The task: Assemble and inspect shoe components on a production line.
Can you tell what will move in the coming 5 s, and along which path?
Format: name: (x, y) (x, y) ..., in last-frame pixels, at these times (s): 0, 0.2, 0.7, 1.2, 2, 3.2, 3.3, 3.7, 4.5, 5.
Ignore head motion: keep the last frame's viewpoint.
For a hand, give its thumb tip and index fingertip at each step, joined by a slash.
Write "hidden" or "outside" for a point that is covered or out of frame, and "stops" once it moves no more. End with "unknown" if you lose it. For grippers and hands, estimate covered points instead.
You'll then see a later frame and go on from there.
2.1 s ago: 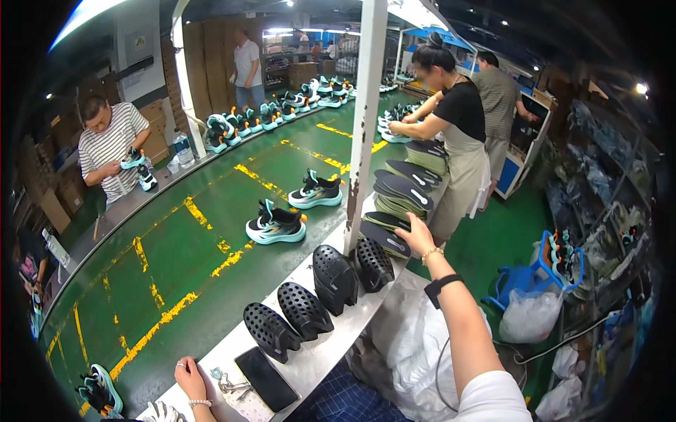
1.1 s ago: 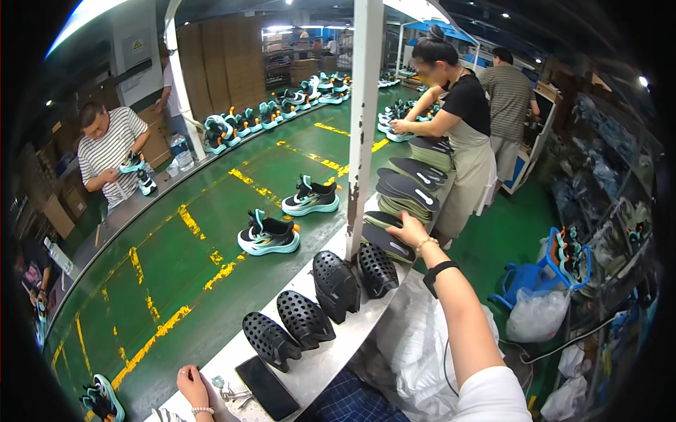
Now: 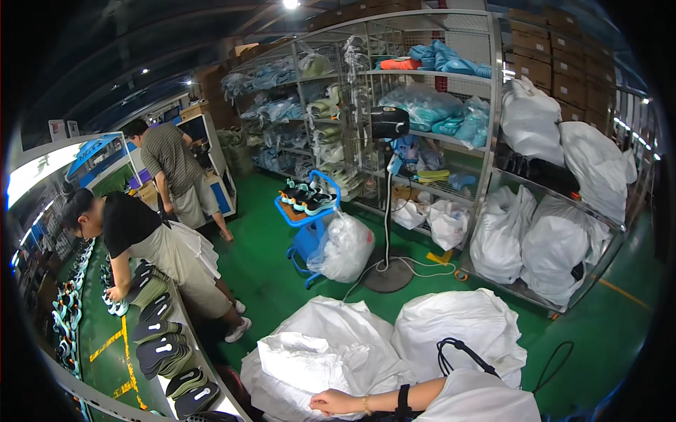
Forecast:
left hand: (159, 407)/(148, 394) (161, 416)/(148, 402) outside outside unknown
right hand: (310, 406)/(311, 409) (307, 411)/(311, 415) (315, 420)/outside (323, 414)/(324, 416) (310, 418)/(313, 419) outside outside outside stops

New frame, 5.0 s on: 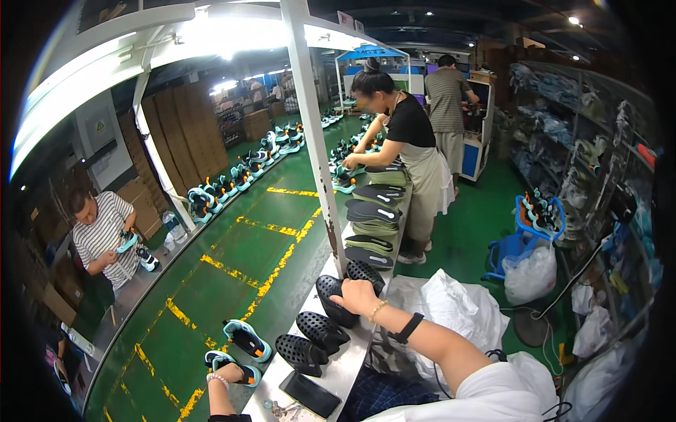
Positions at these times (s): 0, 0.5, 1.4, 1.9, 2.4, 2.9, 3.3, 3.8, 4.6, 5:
black and turquoise sneaker: (232, 368) (231, 370) (223, 376) (217, 370) (209, 372) (211, 371) (213, 370) (216, 369) (210, 383) (210, 383)
black and turquoise sneaker: (247, 340) (247, 340) (247, 340) (247, 340) (247, 340) (247, 340) (247, 340) (247, 340) (239, 356) (229, 356)
black perforated shoe insert: (334, 296) (333, 292) (228, 376) hidden hidden hidden hidden hidden hidden hidden
black perforated shoe insert: (365, 275) (365, 275) (365, 275) (365, 275) (365, 275) (365, 275) (363, 272) (369, 274) (396, 250) (369, 260)
left hand: (238, 376)/(238, 378) (235, 367)/(232, 368) (210, 369)/(218, 377) (210, 369)/(219, 377) (218, 377)/(211, 372) (224, 378)/(204, 371) (214, 362)/(199, 354) (231, 350)/(229, 352) (243, 354)/(236, 348) (253, 354)/(253, 354)
right hand: (329, 299)/(348, 290) (329, 290)/(349, 283) (217, 374)/(225, 371) (220, 375)/(226, 376) (222, 398)/(224, 392) (348, 275)/(355, 266) (362, 282)/(371, 268) (368, 286)/(380, 267) (396, 264)/(398, 250) (400, 267)/(402, 247)

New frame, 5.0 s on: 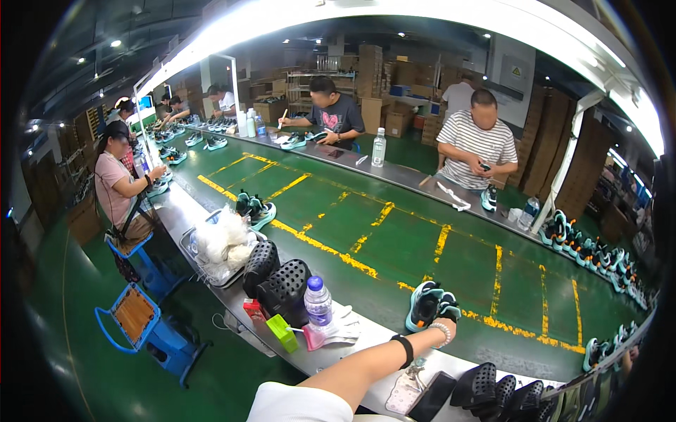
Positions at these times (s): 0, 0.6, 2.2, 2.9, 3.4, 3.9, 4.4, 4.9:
black and turquoise sneaker: (447, 313) (425, 307) (425, 307) (425, 307) (425, 307) (422, 303) (418, 297) (413, 300)
black perforated shoe insert: (546, 414) (539, 376) (372, 341) (409, 337) (454, 352) (427, 305) hidden hidden
left hand: (447, 332)/(445, 331) (477, 335)/(475, 323) (371, 355)/(373, 324) (397, 346)/(397, 324) (425, 336)/(425, 321) (417, 325)/(418, 316) (412, 324)/(412, 314) (404, 324)/(405, 319)
right hand: outside (534, 390)/(538, 385) (393, 364)/(392, 357) (412, 364)/(419, 351) (458, 361)/(459, 367) (427, 301)/(438, 306) (419, 299)/(420, 302) (411, 302)/(411, 305)

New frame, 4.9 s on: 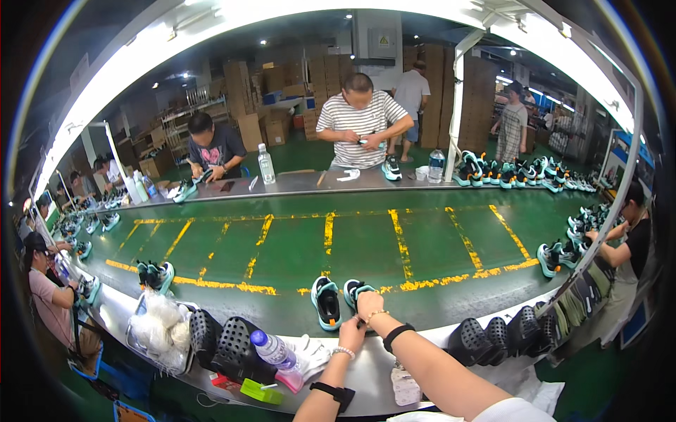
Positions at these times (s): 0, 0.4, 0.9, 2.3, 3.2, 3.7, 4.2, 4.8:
black and turquoise sneaker: (326, 303) (326, 303) (326, 303) (326, 303) (330, 297) (376, 288) (390, 283) (389, 283)
black and turquoise sneaker: (360, 300) (357, 294) (362, 300) (364, 289) (361, 293) (361, 293) (407, 280) (406, 279)
left hand: (364, 324)/(362, 318) (355, 308)/(350, 300) (364, 306)/(347, 288) (383, 295)/(380, 292) (337, 317)/(326, 309) (379, 308)/(373, 307) (414, 304)/(398, 288) (405, 301)/(399, 288)
right hand: (359, 301)/(361, 303) (359, 301)/(366, 298) (359, 327)/(366, 313) (468, 366)/(461, 374) (472, 367)/(466, 372) (472, 366)/(468, 371) (474, 365)/(473, 365) (478, 363)/(478, 362)

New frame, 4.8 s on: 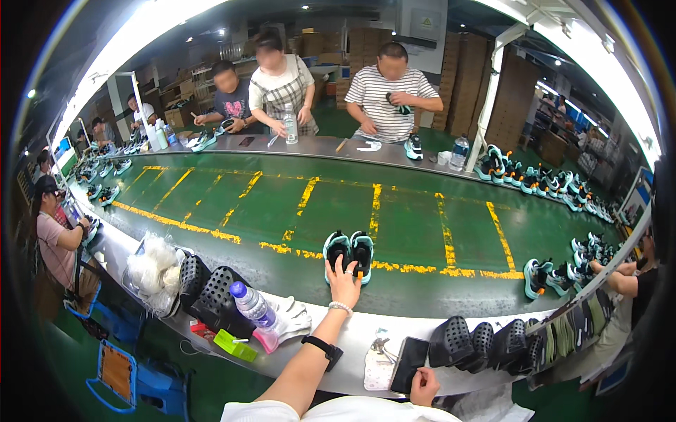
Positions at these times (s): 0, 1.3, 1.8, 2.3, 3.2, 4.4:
metal tray with plastic bags: (154, 274) (154, 274) (165, 270) (174, 244) (591, 167) (591, 167)
left hand: (356, 280)/(352, 264) (141, 318)/(137, 319) (178, 303)/(171, 302) (185, 280)/(181, 281) (180, 267)/(187, 266) (108, 354)/(115, 349)
right hand: (418, 373)/(418, 372) (434, 370)/(438, 369) (439, 369)/(442, 368) (441, 371)/(444, 369) (449, 371)/(450, 369) (328, 287)/(332, 268)

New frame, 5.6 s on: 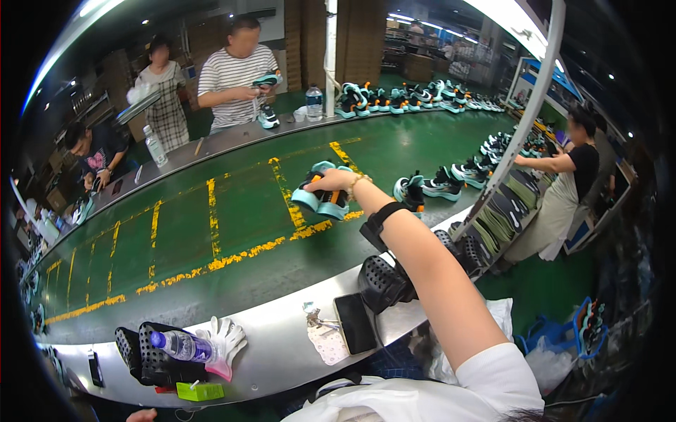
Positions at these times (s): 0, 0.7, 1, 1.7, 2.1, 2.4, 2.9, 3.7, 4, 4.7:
black and turquoise sneaker: (313, 190) (323, 174) (340, 175) (353, 198) (353, 198) (353, 198) (364, 178) (365, 145) (376, 144) (376, 144)
black and turquoise sneaker: (335, 193) (339, 168) (360, 172) (373, 197) (373, 197) (373, 197) (381, 182) (380, 147) (394, 143) (394, 143)
left hand: outside/(141, 415) (276, 370)/(285, 371) (287, 359)/(293, 361) (322, 337)/(320, 325) (375, 258)/(366, 236) (362, 229)/(349, 202) (379, 201)/(361, 190) (379, 160)/(362, 150) (388, 165)/(378, 151) (431, 196)/(442, 180)
right hand: (304, 191)/(318, 183) (317, 152)/(329, 165) (338, 187)/(347, 176) (340, 177)/(349, 174) (326, 96)/(328, 106) (514, 225)/(512, 203) (430, 305)/(430, 310) (421, 282)/(421, 283) (428, 299)/(427, 299) (430, 293)/(430, 299)

